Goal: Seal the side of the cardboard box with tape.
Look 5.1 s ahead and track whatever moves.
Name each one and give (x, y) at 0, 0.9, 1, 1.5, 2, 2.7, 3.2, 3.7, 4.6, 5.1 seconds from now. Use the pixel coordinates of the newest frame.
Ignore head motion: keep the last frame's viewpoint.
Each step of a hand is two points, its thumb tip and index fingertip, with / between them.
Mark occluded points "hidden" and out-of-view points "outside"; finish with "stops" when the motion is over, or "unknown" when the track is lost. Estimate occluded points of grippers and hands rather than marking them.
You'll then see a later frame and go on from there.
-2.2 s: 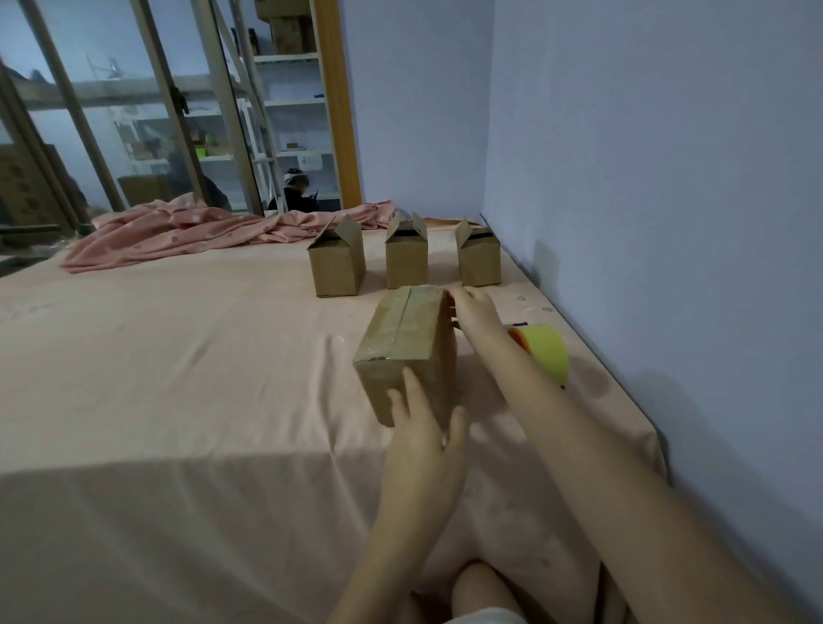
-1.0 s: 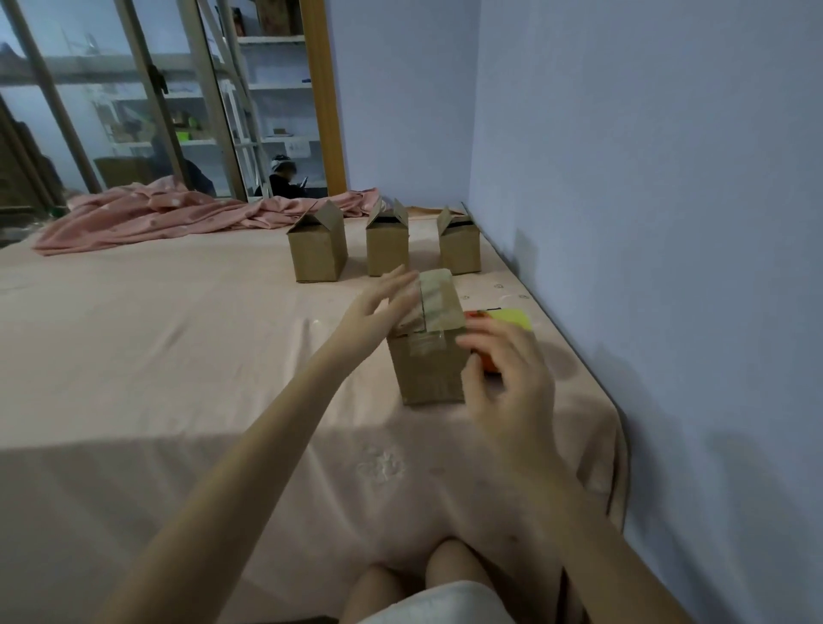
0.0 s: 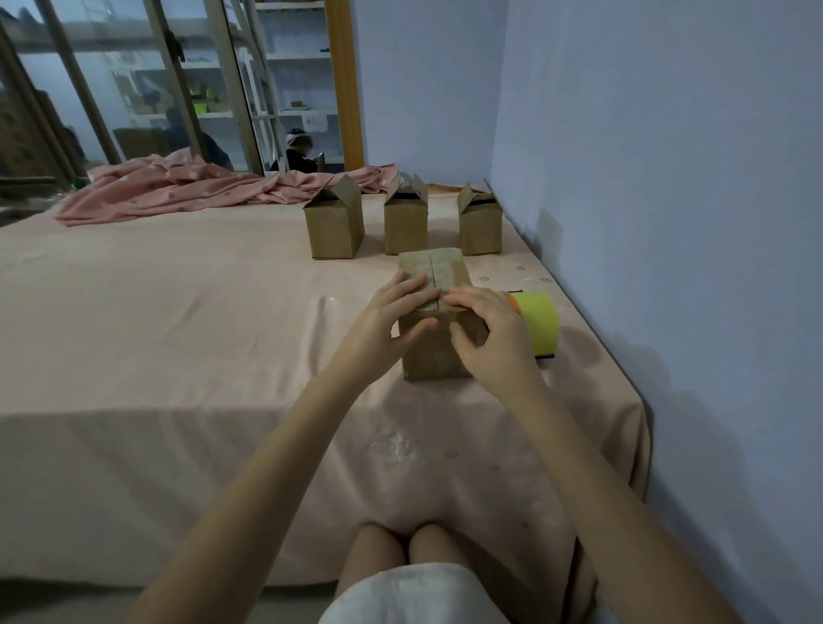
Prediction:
blue and orange tape dispenser: (532, 323) (532, 323) (532, 323) (546, 295) (554, 263) (547, 266) (550, 278) (548, 280) (509, 272) (515, 262)
left hand: (432, 322)/(433, 286) (438, 323)/(413, 269) (440, 323)/(408, 268) (441, 328)/(389, 255) (563, 339)/(511, 252) (460, 308)/(476, 298) (465, 309)/(487, 301) (447, 297)/(465, 305) (402, 307)/(419, 317) (416, 283)/(428, 307)
right hand: (451, 321)/(444, 297) (510, 374)/(558, 313) (515, 372)/(551, 321) (523, 308)/(542, 290) (512, 286)/(534, 246) (576, 259)/(585, 241) (580, 269)/(584, 255) (578, 278)/(580, 264) (541, 264)/(560, 255) unknown

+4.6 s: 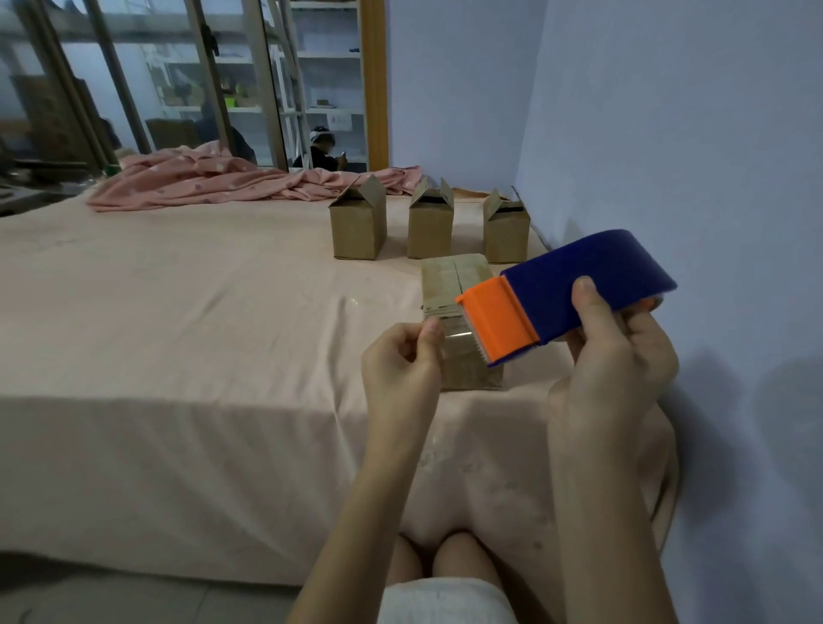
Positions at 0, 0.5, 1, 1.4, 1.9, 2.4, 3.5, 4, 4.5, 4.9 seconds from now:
taped cardboard box: (454, 322) (454, 322) (454, 322) (454, 322) (454, 322) (454, 322) (449, 317) (451, 314) (453, 303) (460, 303)
blue and orange tape dispenser: (566, 292) (571, 283) (575, 274) (590, 249) (584, 239) (567, 244) (552, 230) (555, 236) (566, 243) (596, 257)
left hand: (430, 315)/(448, 328) (451, 293)/(462, 320) (455, 327)/(442, 349) (393, 305)/(400, 334) (413, 290)/(415, 318) (414, 297)/(417, 324) (474, 355)/(419, 317) (470, 370)/(418, 315) (468, 363)/(466, 337) (457, 362)/(460, 340)

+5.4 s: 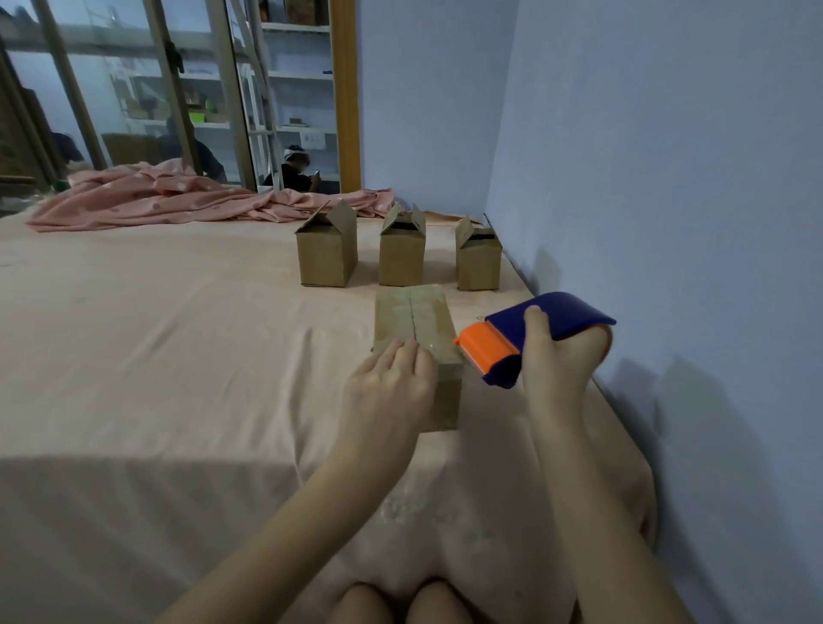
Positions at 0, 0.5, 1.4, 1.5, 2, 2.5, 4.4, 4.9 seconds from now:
taped cardboard box: (419, 350) (383, 346) (383, 346) (383, 347) (382, 353) (390, 345) (428, 373) (415, 378)
blue and orange tape dispenser: (536, 332) (510, 334) (516, 303) (513, 301) (512, 347) (536, 319) (536, 383) (536, 383)
left hand: (407, 407)/(413, 384) (401, 405)/(397, 350) (417, 389)/(408, 353) (414, 393)/(407, 353) (412, 401)/(404, 357) (425, 390)/(415, 349) (373, 360)/(383, 339) (370, 385)/(378, 352)
right hand: (528, 309)/(573, 307) (497, 308)/(548, 308) (476, 287)/(514, 274) (472, 286)/(508, 273) (474, 329)/(513, 312) (511, 311)/(534, 302) (478, 381)/(472, 347) (457, 390)/(461, 356)

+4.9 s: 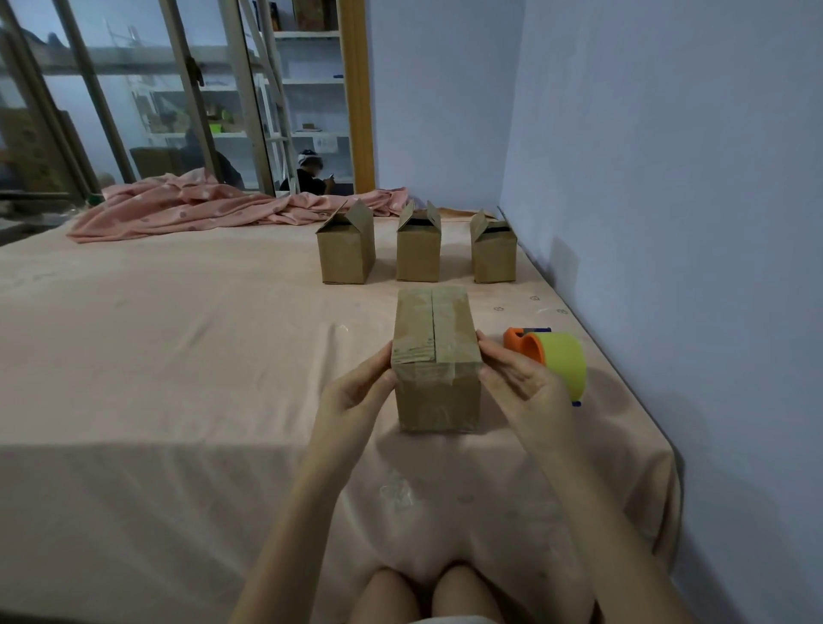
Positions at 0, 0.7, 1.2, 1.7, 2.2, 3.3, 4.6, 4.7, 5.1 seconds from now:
taped cardboard box: (436, 362) (442, 361) (443, 361) (443, 359) (443, 356) (441, 356) (425, 338) (403, 324) (255, 297)
left hand: (393, 369)/(400, 338) (406, 367)/(405, 343) (430, 372)/(410, 356) (425, 358)/(404, 352) (439, 364)/(407, 340) (423, 353)/(410, 348) (475, 376)/(383, 341) (451, 361)/(361, 330) (298, 332)/(210, 311)
right hand: (476, 371)/(479, 339) (483, 371)/(486, 337) (481, 362)/(483, 341) (473, 364)/(483, 344) (445, 359)/(481, 334) (454, 363)/(482, 336) (480, 376)/(470, 360) (450, 363)/(446, 359) (339, 352)/(347, 355)

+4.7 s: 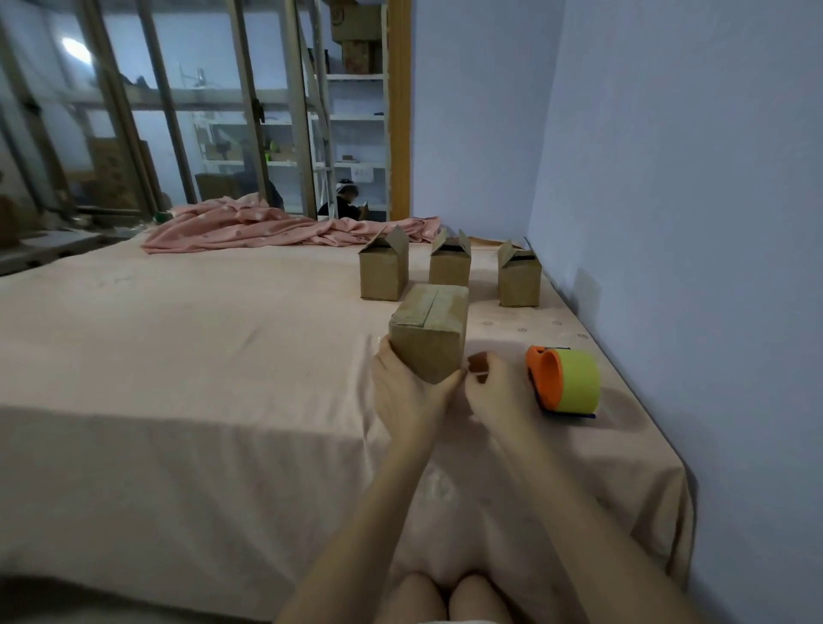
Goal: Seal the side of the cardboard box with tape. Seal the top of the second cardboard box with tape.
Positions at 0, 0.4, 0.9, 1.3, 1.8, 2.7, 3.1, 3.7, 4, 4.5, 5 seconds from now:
taped cardboard box: (428, 332) (301, 302) (261, 262) (281, 256) (287, 261) stops
cardboard box with loose flaps: (385, 268) (385, 268) (385, 268) (374, 256) (376, 256) (385, 179) (436, 172) (455, 332) (462, 372) stops
left hand: (470, 366)/(392, 335) (337, 334)/(264, 312) (290, 288)/(231, 271) (304, 276)/(257, 260) (306, 281)/(257, 261) (339, 194)/(292, 198) (404, 184)/(406, 187) (430, 360)/(408, 321) (436, 399)/(414, 351) (436, 355)/(441, 342) (433, 353)/(441, 338)
right hand: (469, 370)/(465, 366) (369, 355)/(376, 359) (352, 295)/(383, 278) (352, 281)/(400, 260) (350, 274)/(399, 258) (367, 187)/(425, 163) (472, 194)/(478, 164) (489, 295)/(499, 261) (494, 335)/(498, 324) (512, 335)/(506, 332) (584, 408)/(604, 358)

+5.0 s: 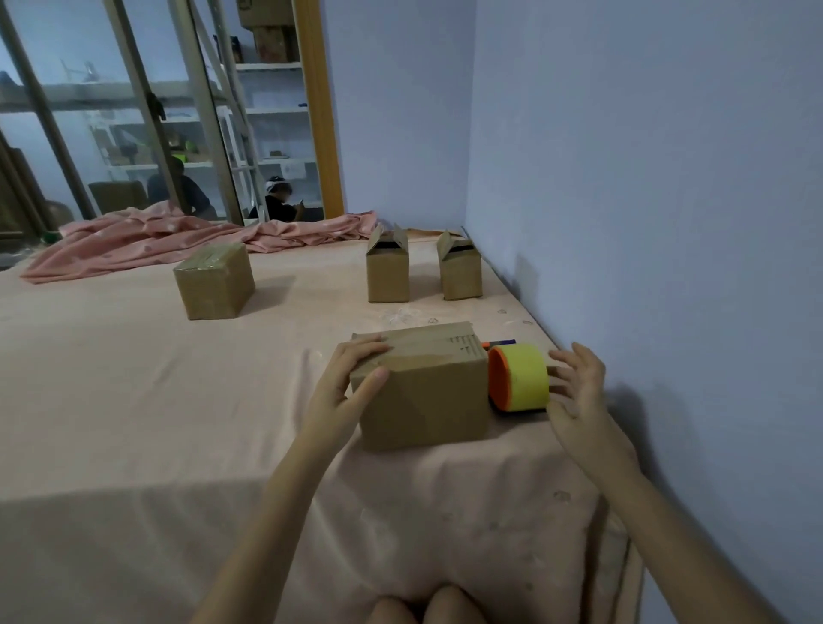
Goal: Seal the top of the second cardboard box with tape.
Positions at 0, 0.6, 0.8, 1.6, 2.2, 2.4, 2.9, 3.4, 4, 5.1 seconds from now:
blue and orange tape dispenser: (517, 377) (521, 366) (549, 314) (483, 250) (460, 260) (456, 273) (452, 288) (437, 291) (435, 291) (422, 304)
left hand: (384, 366)/(392, 348) (396, 360)/(398, 338) (397, 346)/(395, 344) (408, 292)/(431, 292) (391, 285)/(408, 315) (371, 285)/(402, 319) (375, 300)/(388, 333) (360, 305)/(371, 336) (363, 315)/(359, 328) (346, 335)/(349, 352)
right hand: (549, 401)/(563, 346) (516, 401)/(513, 383) (523, 345)/(537, 340) (534, 206)/(531, 217) (449, 235)/(477, 234) (454, 250)/(479, 247) (450, 269)/(472, 263) (440, 269)/(465, 264) (439, 271)/(461, 265) (414, 278)/(429, 276)

